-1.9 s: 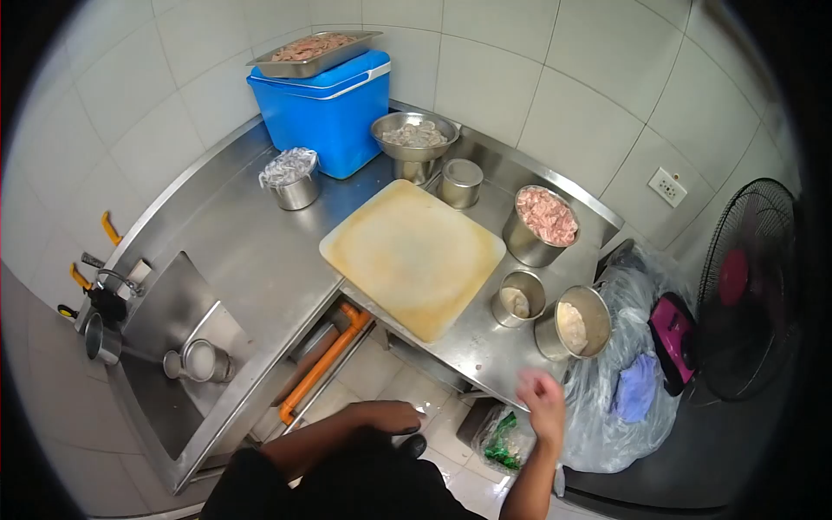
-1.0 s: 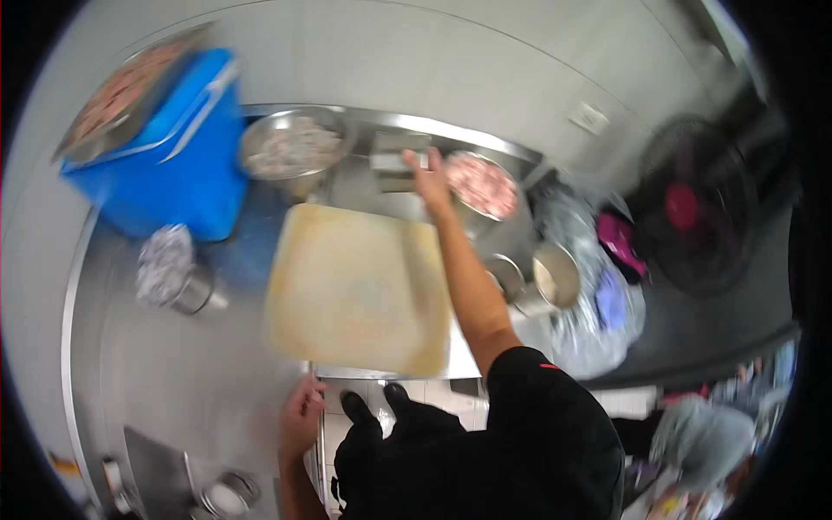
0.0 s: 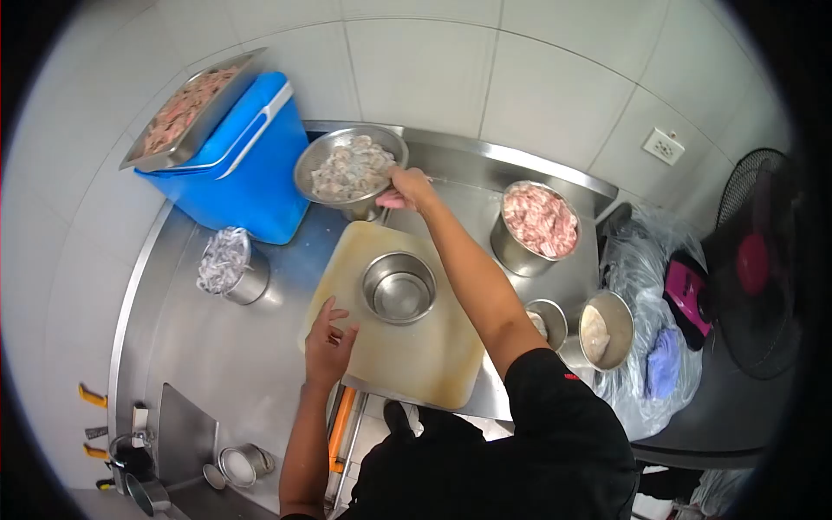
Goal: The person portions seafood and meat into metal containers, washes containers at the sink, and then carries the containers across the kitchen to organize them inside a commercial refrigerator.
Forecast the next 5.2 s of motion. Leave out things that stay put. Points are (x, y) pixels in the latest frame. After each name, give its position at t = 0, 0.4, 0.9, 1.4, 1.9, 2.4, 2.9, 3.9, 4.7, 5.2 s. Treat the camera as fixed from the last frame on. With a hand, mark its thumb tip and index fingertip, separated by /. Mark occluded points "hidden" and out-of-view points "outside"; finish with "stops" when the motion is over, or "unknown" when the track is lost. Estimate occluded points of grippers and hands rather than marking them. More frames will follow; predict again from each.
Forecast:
steel colander bowl: (351, 166) (350, 177) (300, 255) (335, 217) (358, 204) (358, 194) (365, 199) (386, 195) (382, 204) (385, 207)
pile of raw peeled shrimp: (352, 168) (350, 181) (287, 261) (311, 228) (340, 219) (330, 207) (360, 244) (395, 300) stops
left hand: (357, 328)/(334, 299) (299, 269)/(299, 257) (282, 319)/(273, 291) (306, 271)/(291, 247) (330, 259)/(315, 240) (329, 254)/(316, 237) (331, 254)/(312, 235) (337, 253)/(334, 235) (332, 252)/(340, 240) (319, 250)/(330, 234)
right hand: (387, 167)/(388, 189) (392, 200)/(389, 213) (288, 255)/(289, 211) (325, 281)/(331, 216) (375, 275)/(377, 249) (342, 246)/(365, 207) (370, 268)/(384, 249) (347, 255)/(359, 226) (377, 270)/(381, 262) (320, 205)/(327, 189)

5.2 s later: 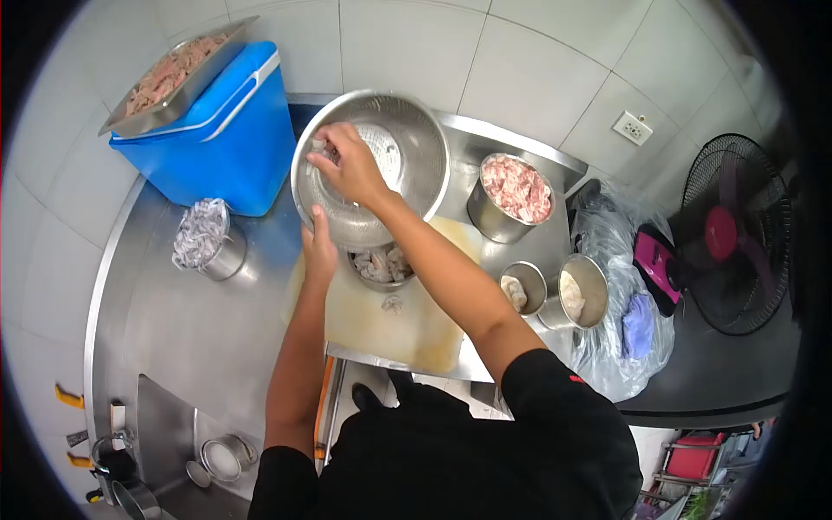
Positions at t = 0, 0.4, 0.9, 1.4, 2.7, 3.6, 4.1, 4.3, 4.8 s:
steel colander bowl: (370, 170) (339, 162) (282, 220) (285, 266) (258, 420) (328, 490) (383, 508) (375, 501) (367, 490)
small steel container: (521, 289) (521, 289) (521, 289) (521, 289) (246, 437) (335, 498) (390, 513) (381, 510) (375, 501)
handful of pale seafood: (514, 292) (514, 292) (514, 292) (514, 292) (250, 437) (343, 498) (396, 511) (388, 507) (380, 498)
single raw shrimp: (393, 304) (393, 304) (391, 300) (470, 237) hidden hidden hidden hidden hidden
left hand: (312, 207)/(319, 193) (302, 200)/(285, 184) (235, 265)/(245, 256) (235, 310)/(249, 299) (262, 470)/(259, 456) outside/(326, 508) outside outside/(377, 512) outside/(370, 503)
right hand: (318, 158)/(325, 144) (376, 236)/(379, 232) (398, 312)/(396, 308) (472, 246)/(466, 234) (222, 415)/(218, 398) (296, 458)/(273, 454) outside outside (331, 493)/(323, 489)

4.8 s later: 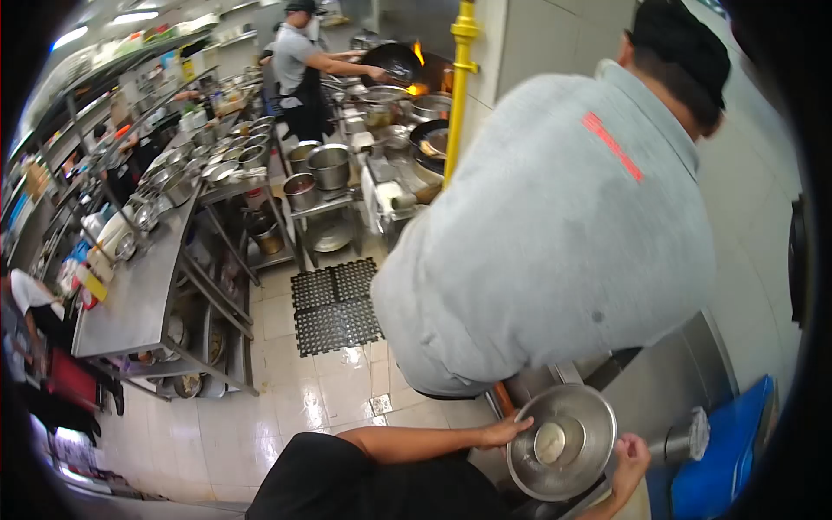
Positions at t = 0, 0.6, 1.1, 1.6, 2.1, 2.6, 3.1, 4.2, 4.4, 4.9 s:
steel colander bowl: (562, 442) (573, 432) (550, 389) (569, 298) (600, 274) (619, 277) (617, 275) (583, 274) stops
small steel container: (558, 441) (565, 432) (538, 384) (560, 299) (596, 277) (615, 287) (610, 281) (582, 282) (579, 284) (586, 286)
handful of pale seafood: (550, 443) (559, 433) (537, 389) (558, 306) (594, 281) hidden hidden (628, 270) (631, 275) (637, 281)
left hand: (533, 417)/(530, 422) (544, 408)/(544, 411) (516, 371)/(522, 379) (541, 291)/(545, 299) (582, 273)/(580, 282) (602, 273)/(597, 276) (600, 268)/(590, 271) (561, 265)/(554, 269) (558, 267)/(551, 271) (564, 272)/(561, 277)
right hand: (622, 441)/(624, 438) (598, 441)/(601, 434) (619, 370)/(618, 365) (646, 285)/(637, 288) (639, 261)/(638, 262) (615, 287)/(611, 282) (602, 278)/(598, 277) (632, 259)/(629, 259) (635, 261)/(631, 264) (633, 269)/(633, 269)

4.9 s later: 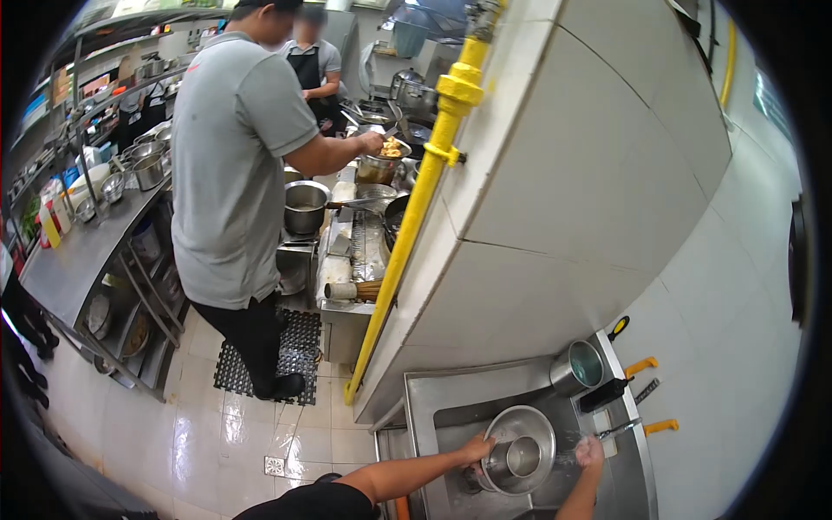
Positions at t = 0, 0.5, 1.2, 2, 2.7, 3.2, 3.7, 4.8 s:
steel colander bowl: (517, 450) (548, 444) (553, 448) (543, 448) (566, 483) (524, 471) (512, 470) (510, 478)
small steel container: (517, 458) (549, 449) (548, 452) (541, 456) (568, 487) (527, 472) (517, 467) (514, 475)
handful of pale seafood: (588, 450) (584, 446) (550, 447) hidden hidden (577, 517) hidden hidden
left hand: (496, 437)/(493, 435) (518, 442)/(516, 442) (526, 447)/(523, 448) (521, 445)/(515, 447) (541, 465)/(535, 469) (497, 463)/(493, 460) (488, 459)/(477, 460) (576, 464)/(593, 461)
right hand: (589, 436)/(588, 435) (587, 433)/(584, 430) (549, 454)/(548, 452) (574, 431)/(574, 426) (588, 474)/(588, 473) (584, 507)/(574, 510) (587, 516)/(579, 514) outside

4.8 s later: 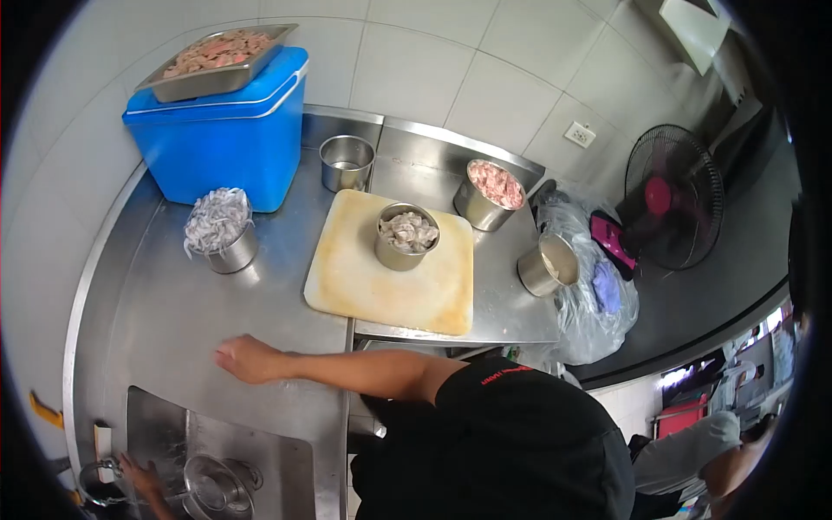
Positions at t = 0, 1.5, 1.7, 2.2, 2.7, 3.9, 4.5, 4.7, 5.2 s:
medium steel container: (406, 237) (406, 237) (406, 237) (406, 237) (400, 234) (283, 317) (433, 239) stops
pile of raw peeled shrimp: (408, 230) (408, 230) (408, 230) (408, 230) (403, 232) (280, 312) (436, 232) stops
handful of pale seafood: hidden (500, 254) (478, 254) (428, 223) hidden hidden hidden hidden hidden
left hand: (144, 465)/(123, 450) (414, 217)/(397, 197) (396, 212)/(375, 194) (394, 233)/(384, 221) (399, 227)/(388, 215) (321, 298)/(278, 295) (153, 454)/(156, 451) (129, 464)/(136, 458) (122, 492)/(131, 487)
right hand: (216, 358)/(227, 362) (498, 247)/(491, 252) (475, 251)/(471, 253) (430, 218)/(420, 205) (418, 232)/(407, 213) (315, 279)/(322, 275) (466, 227)/(467, 227) (442, 225)/(443, 222) (143, 497)/(137, 493)

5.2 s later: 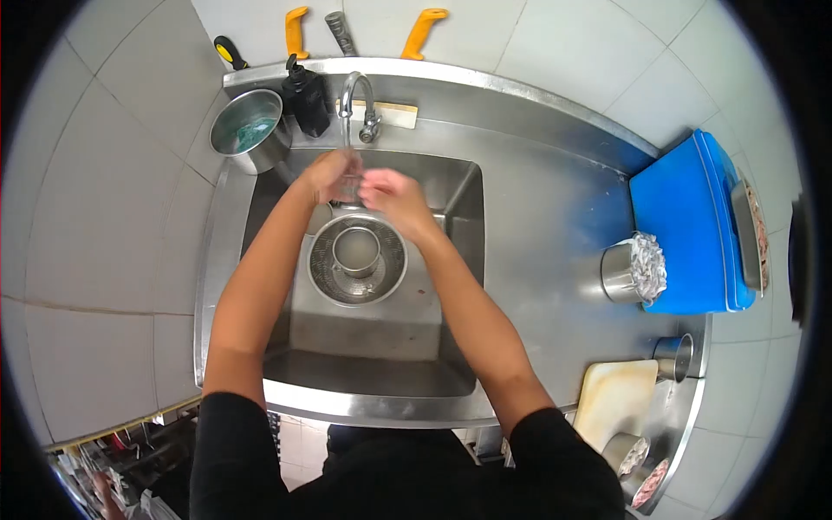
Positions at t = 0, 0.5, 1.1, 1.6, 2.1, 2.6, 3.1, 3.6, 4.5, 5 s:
medium steel container: (625, 454) (625, 454) (625, 455) (587, 507) outside outside outside outside stops
pile of raw peeled shrimp: (633, 455) (633, 455) (631, 456) (591, 509) outside outside outside outside stops
left hand: (355, 149)/(365, 164) (376, 144)/(358, 123) (424, 194)/(438, 161) (648, 448)/(669, 426) (600, 506)/(595, 500) outside (626, 478)/(622, 476) (651, 464)/(662, 461) (658, 469)/(669, 465) (646, 484)/(654, 479)
right hand: (372, 192)/(369, 179) (474, 269)/(484, 262) (620, 477)/(617, 477) outside outside outside outside outside (660, 473)/(668, 466) (646, 494)/(649, 489)

